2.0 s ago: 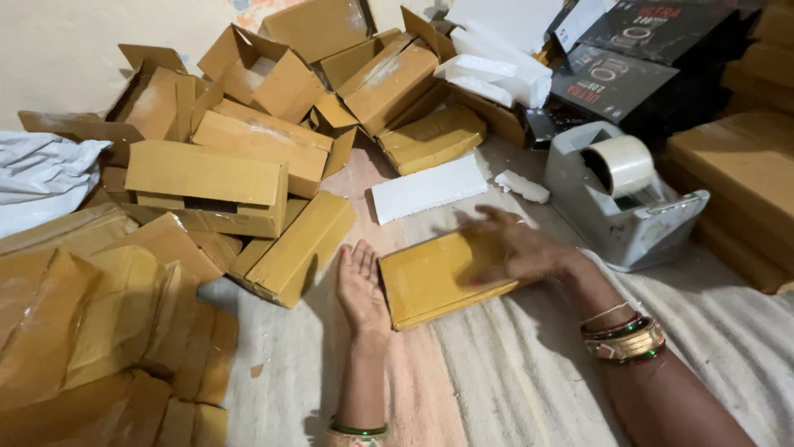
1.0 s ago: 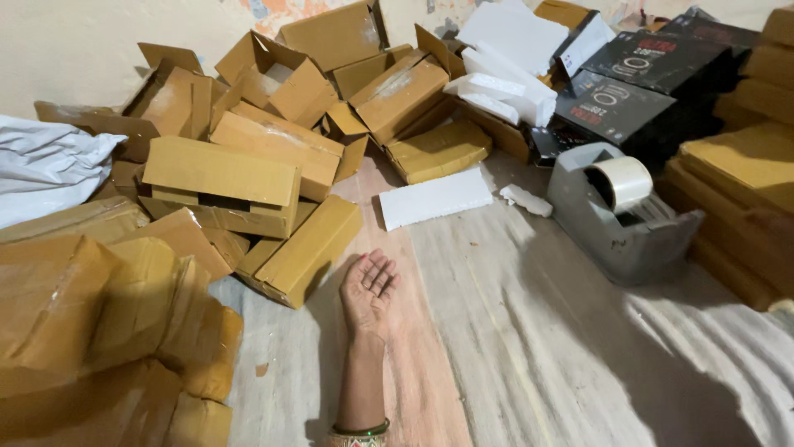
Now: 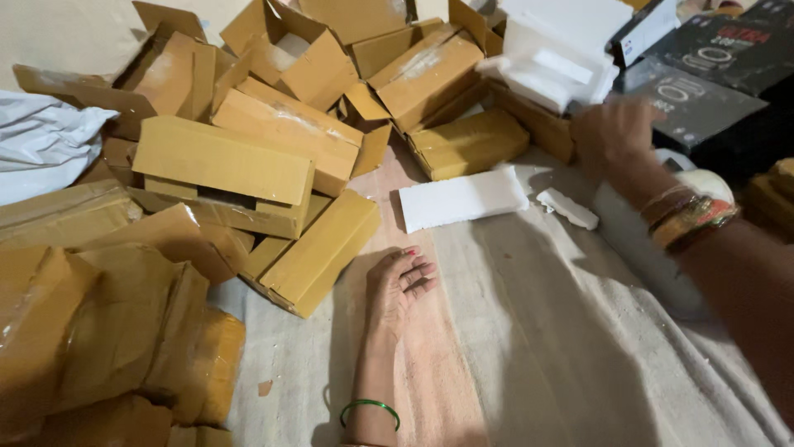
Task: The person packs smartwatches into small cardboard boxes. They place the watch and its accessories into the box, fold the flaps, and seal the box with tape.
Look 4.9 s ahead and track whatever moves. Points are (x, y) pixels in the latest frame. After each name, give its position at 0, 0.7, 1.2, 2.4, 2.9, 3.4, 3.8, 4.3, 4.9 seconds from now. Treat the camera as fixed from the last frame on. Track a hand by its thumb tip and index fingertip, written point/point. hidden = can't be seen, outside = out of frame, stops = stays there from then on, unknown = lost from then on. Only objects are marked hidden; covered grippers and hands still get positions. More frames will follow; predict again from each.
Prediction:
black ULTRA smartwatch box lid: (583, 114) (540, 337) (521, 293) (567, 266) stops
white smartwatch box tray: hidden hidden hidden (449, 303) (435, 316) (411, 310) (436, 294) (447, 283) (398, 275)
white charging cable: hidden hidden hidden hidden (500, 326) (500, 326) (523, 254) (415, 308) (415, 308)
black ribbed watch strap: hidden hidden hidden hidden (504, 341) (504, 341) (504, 341) (504, 341) (481, 352)
left hand: (408, 255)/(414, 253) (417, 253)/(440, 268) (447, 273)/(442, 261) (434, 268)/(423, 254) (426, 286)/(418, 271) (380, 280)/(377, 274) (390, 269)/(395, 265) (399, 271)/(407, 268) (345, 269)/(354, 265)
right hand: (588, 136)/(608, 131) (541, 318)/(547, 274) (493, 304)/(503, 246) (525, 260)/(543, 216) (521, 259)/(533, 227) (501, 311)/(479, 307) (518, 266)/(522, 256) (497, 278)/(496, 267) (463, 351)/(462, 325)

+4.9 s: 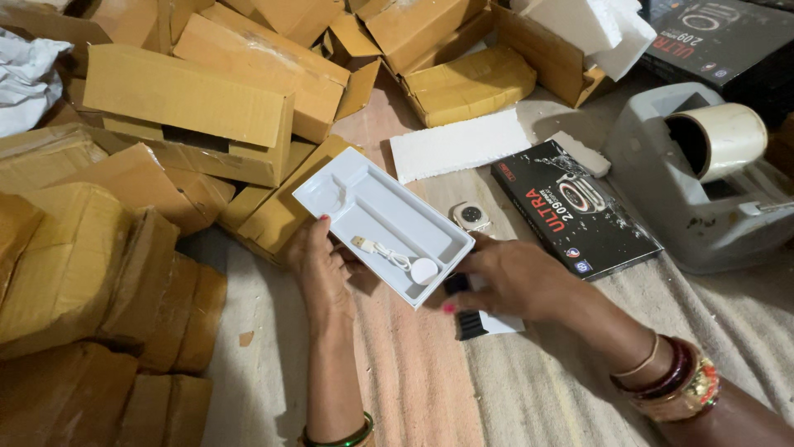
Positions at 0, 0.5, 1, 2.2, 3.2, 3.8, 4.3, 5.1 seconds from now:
white smartwatch box tray: (383, 226) (391, 231) (438, 247) (408, 242) (468, 275) (505, 274) (504, 277) (417, 250)
black ribbed watch strap: (464, 308) (504, 210) (459, 219) (552, 301) stops
silver smartwatch body: (470, 216) (470, 216) hidden (469, 219) (525, 188) (456, 218) (451, 221) (411, 225)
left hand: (324, 218)/(335, 215) (336, 220)/(352, 221) (393, 224)/(402, 226) (351, 222)/(361, 228) (413, 236)/(423, 238) (453, 251)/(453, 242) (454, 253)/(453, 240) (359, 233)/(369, 230)
right hand: (452, 307)/(453, 280) (513, 215)/(510, 191) (479, 234)/(474, 223) (468, 230)/(461, 199) (541, 161)/(510, 177) (484, 221)/(485, 214) (473, 243)/(470, 226) (493, 293)/(478, 238)

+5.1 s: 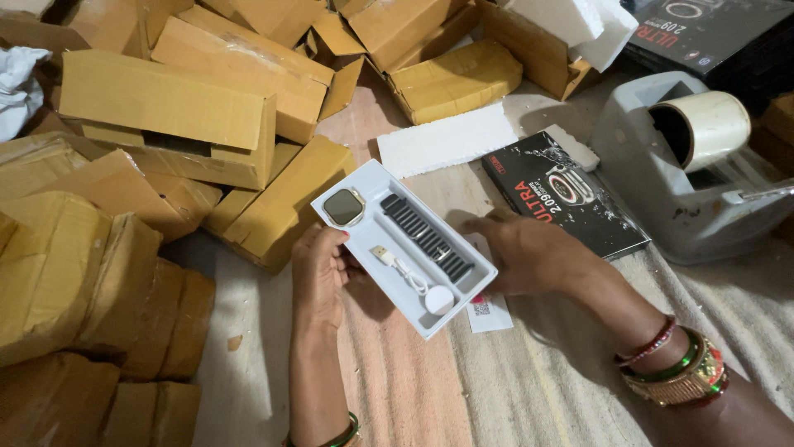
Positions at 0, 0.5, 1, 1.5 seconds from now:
black ULTRA smartwatch box lid: (564, 199) (564, 199) (551, 204) (494, 228)
white smartwatch box tray: (403, 247) (438, 265) (441, 265) (450, 265)
white paper leaflet with QR codes: (489, 308) (478, 173) (458, 247) (458, 247)
left hand: (344, 231)/(355, 228) (383, 236)/(389, 239) (390, 241)/(394, 240) (402, 241)/(409, 246)
right hand: (482, 287)/(466, 233) (488, 181)/(489, 174) (523, 210)/(532, 168) (490, 260)/(511, 197)

